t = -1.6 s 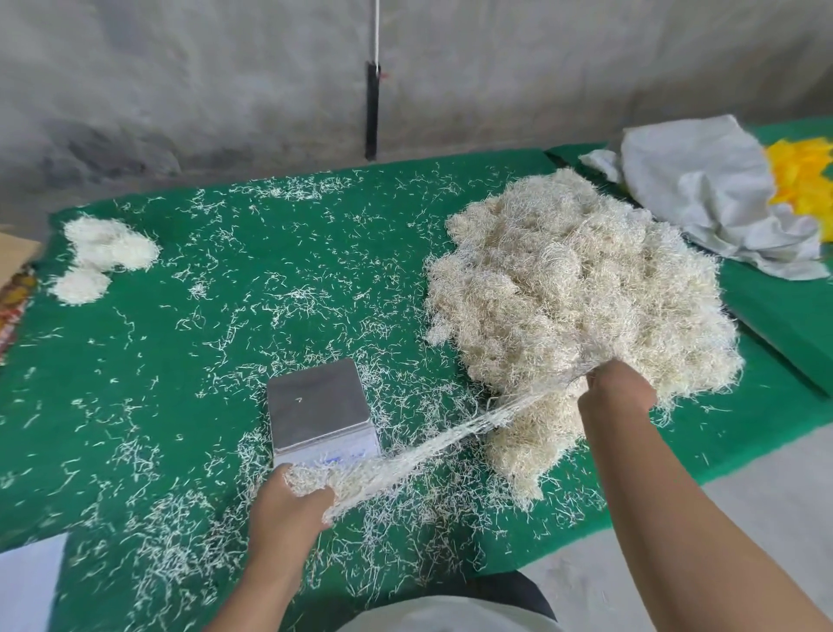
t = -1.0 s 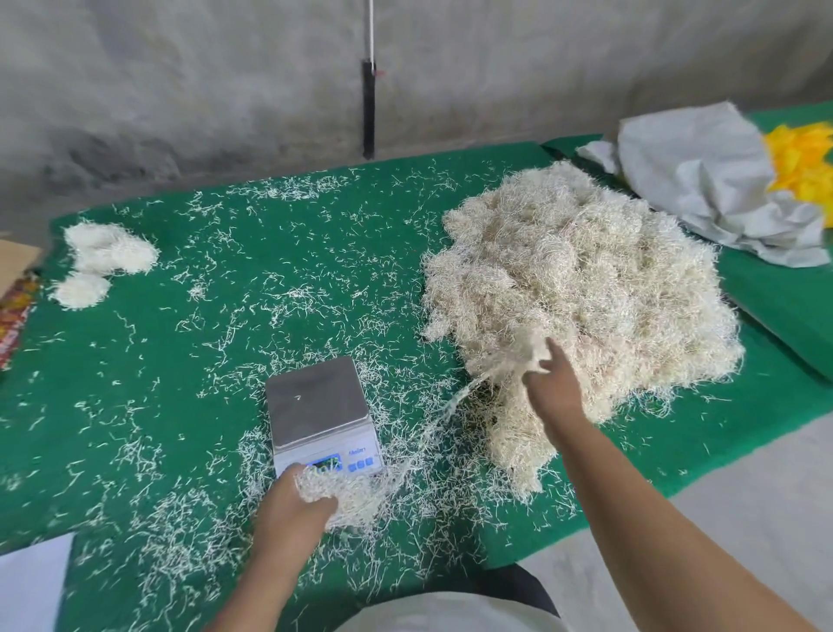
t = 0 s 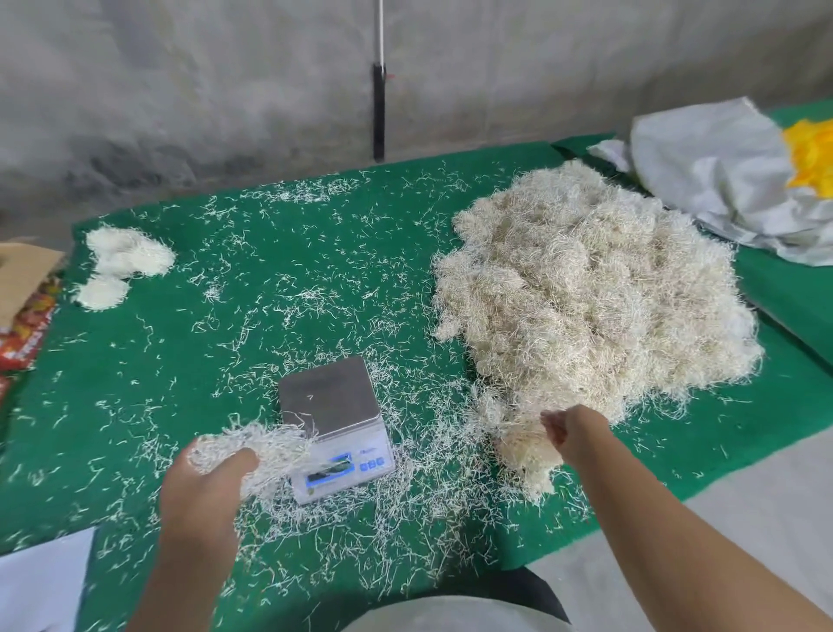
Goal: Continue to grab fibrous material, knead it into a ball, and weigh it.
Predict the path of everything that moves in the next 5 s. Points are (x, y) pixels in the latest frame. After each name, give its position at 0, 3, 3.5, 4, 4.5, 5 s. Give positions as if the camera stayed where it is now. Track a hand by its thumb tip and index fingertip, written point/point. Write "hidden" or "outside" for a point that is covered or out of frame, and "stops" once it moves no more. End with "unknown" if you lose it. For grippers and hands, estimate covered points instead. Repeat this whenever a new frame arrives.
ball of white shredded fiber: (254, 453) (363, 435) (332, 388) stops
right hand: (553, 421)/(553, 418) (384, 414)/(356, 442) (480, 461)/(469, 482) (489, 458)/(472, 476) (476, 461)/(463, 477) (487, 477)/(473, 491)

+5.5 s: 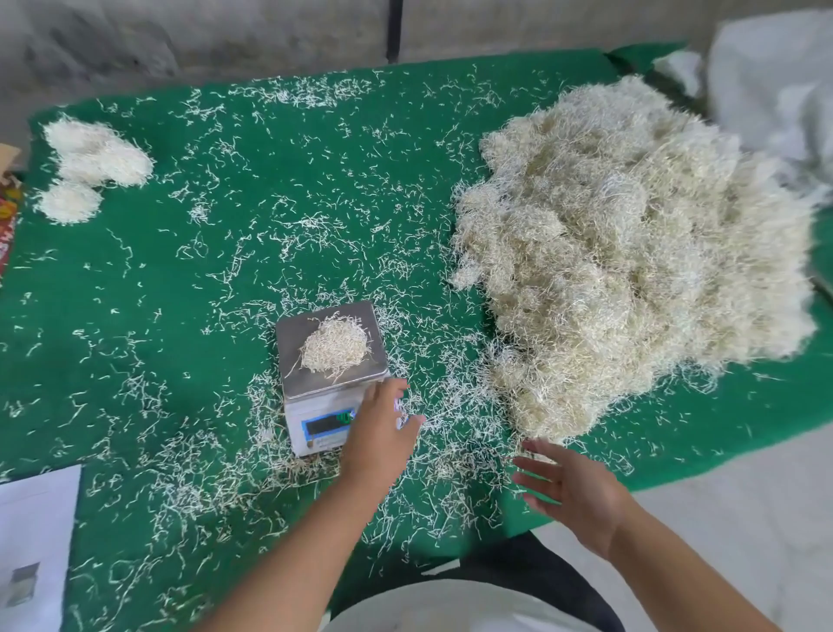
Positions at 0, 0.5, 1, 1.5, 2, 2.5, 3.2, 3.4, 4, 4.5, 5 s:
loose clump of white shredded fiber: hidden hidden (544, 409) (536, 418) (528, 394) (502, 431) (478, 427) stops
left hand: (419, 414)/(407, 385) (557, 404)/(526, 374) (536, 399)/(519, 371) (533, 429)/(542, 418) (508, 445)/(484, 481) (296, 408)/(309, 434) (322, 352)/(324, 328) (299, 352)/(311, 328) (297, 345)/(312, 322) (275, 335)/(264, 314) (384, 342)/(360, 280)
right hand: (537, 445)/(520, 447) (579, 418)/(552, 433) (561, 394)/(544, 438) (536, 389)/(531, 408) (541, 373)/(519, 374) (499, 422)/(505, 418) (551, 451)/(549, 454) (539, 444)/(536, 444) (507, 423)/(501, 421) (506, 422)/(500, 420) (518, 447)/(512, 448)

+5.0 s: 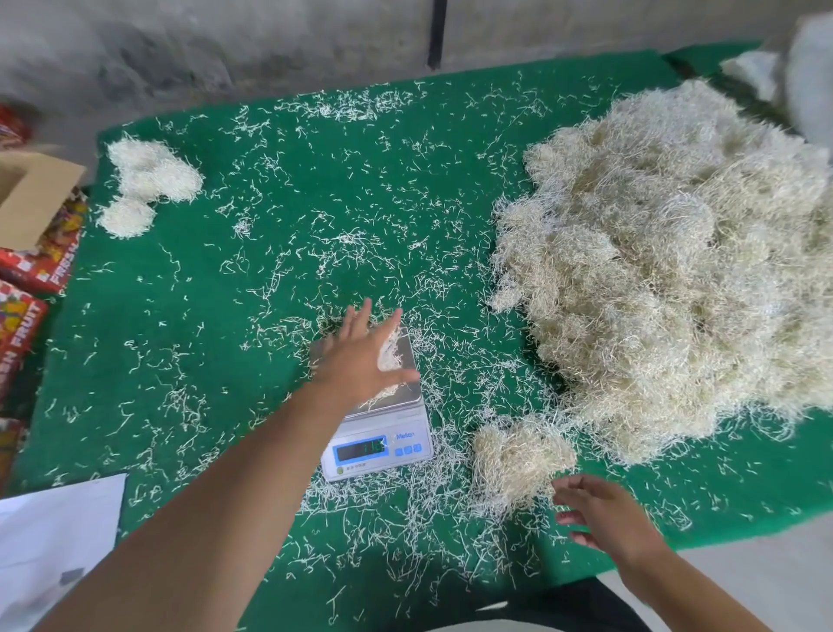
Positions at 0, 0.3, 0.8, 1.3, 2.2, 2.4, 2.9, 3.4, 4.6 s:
ball of white shredded fiber: (384, 358) (375, 372) (434, 433) (502, 436) (363, 532) (366, 544) (403, 515) (292, 493) (368, 362)
left hand: (419, 373)/(397, 306) (399, 379)/(393, 360) (440, 384)/(447, 385) (470, 397)/(498, 381) (335, 413)/(392, 414) (342, 435)/(393, 426) (449, 482)/(423, 446) (292, 457)/(303, 426) (318, 356)/(302, 353)
right hand: (560, 495)/(554, 496) (580, 504)/(572, 503) (534, 445)/(527, 444) (519, 375)/(446, 393) (343, 479)/(329, 501) (385, 477)/(378, 482) (451, 433)/(446, 453) (597, 366)/(587, 363) (529, 447)/(519, 440)

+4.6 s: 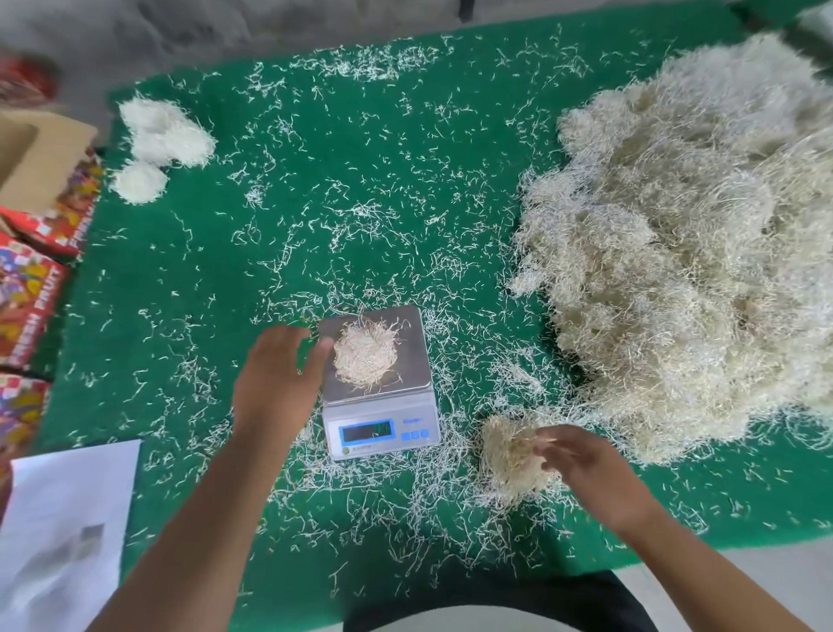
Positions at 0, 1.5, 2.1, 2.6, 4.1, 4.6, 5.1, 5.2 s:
ball of white shredded fiber: (366, 352) (366, 352) (394, 448) (460, 475) hidden (373, 415) (364, 352) (360, 355)
left hand: (324, 339)/(308, 334) (417, 364)/(382, 294) (400, 456)/(411, 428) (473, 400)/(461, 372) (483, 466)/(499, 432) (377, 355)/(369, 406) (358, 363)/(329, 324) (339, 371)/(321, 341)
right hand: (541, 445)/(531, 436) (565, 499)/(556, 491) (559, 510)/(550, 501) (480, 368)/(408, 395) (454, 447)/(424, 474) (492, 430)/(441, 460) (488, 451)/(448, 474) (488, 445)/(448, 467)

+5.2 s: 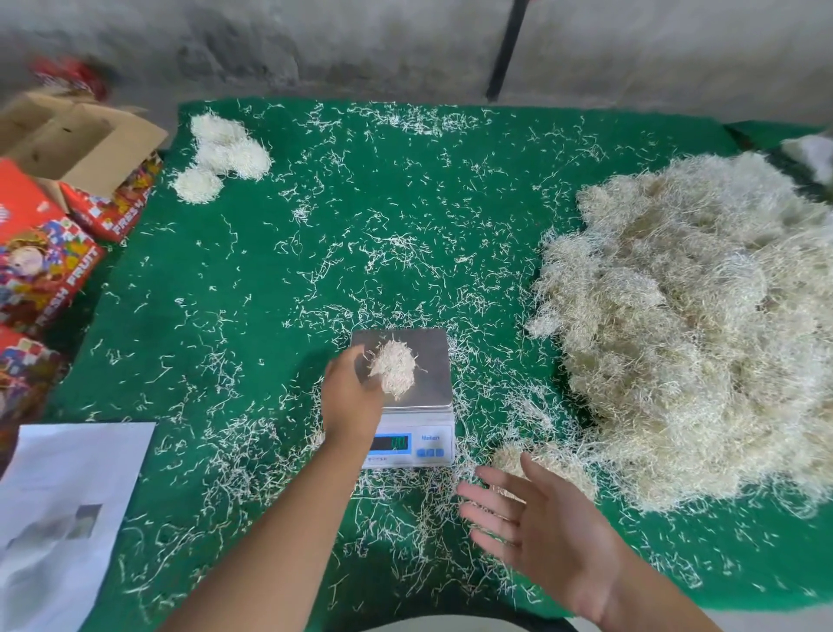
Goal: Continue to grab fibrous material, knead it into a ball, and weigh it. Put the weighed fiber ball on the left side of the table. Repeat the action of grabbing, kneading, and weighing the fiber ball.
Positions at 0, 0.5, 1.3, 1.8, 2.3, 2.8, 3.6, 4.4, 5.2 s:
ball of white shredded fiber: (393, 367) (393, 367) (393, 367) (378, 359) hidden hidden hidden hidden hidden
left hand: (376, 376)/(362, 346) (324, 407)/(331, 395) (307, 396)/(292, 378) (303, 323)/(282, 305) unknown
right hand: (519, 456)/(477, 475) (520, 460)/(495, 458) (438, 407)/(435, 391) (373, 366)/(364, 318) unknown

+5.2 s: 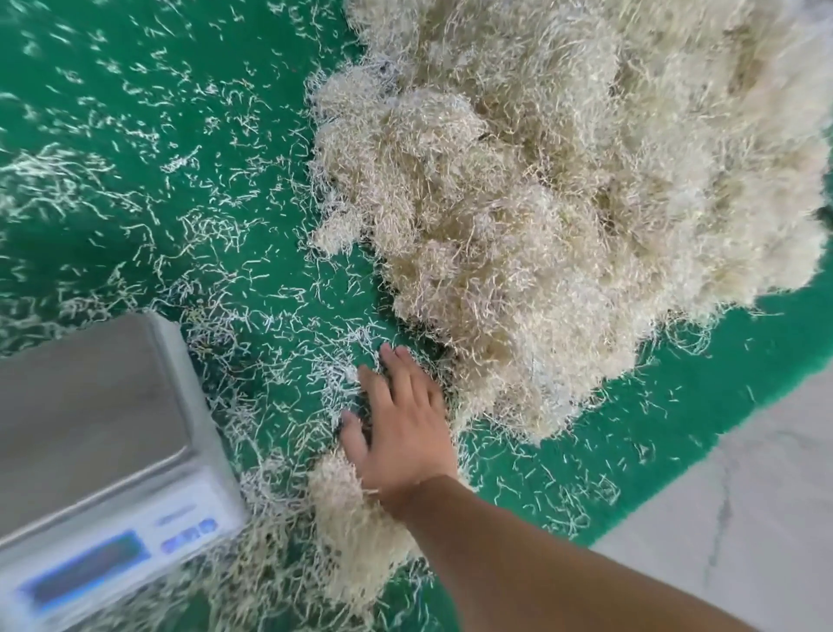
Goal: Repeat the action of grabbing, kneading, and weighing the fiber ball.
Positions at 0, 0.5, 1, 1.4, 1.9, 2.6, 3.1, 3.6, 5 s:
loose clump of white shredded fiber: (362, 528) (358, 570) outside outside outside outside (426, 555) (338, 506) hidden

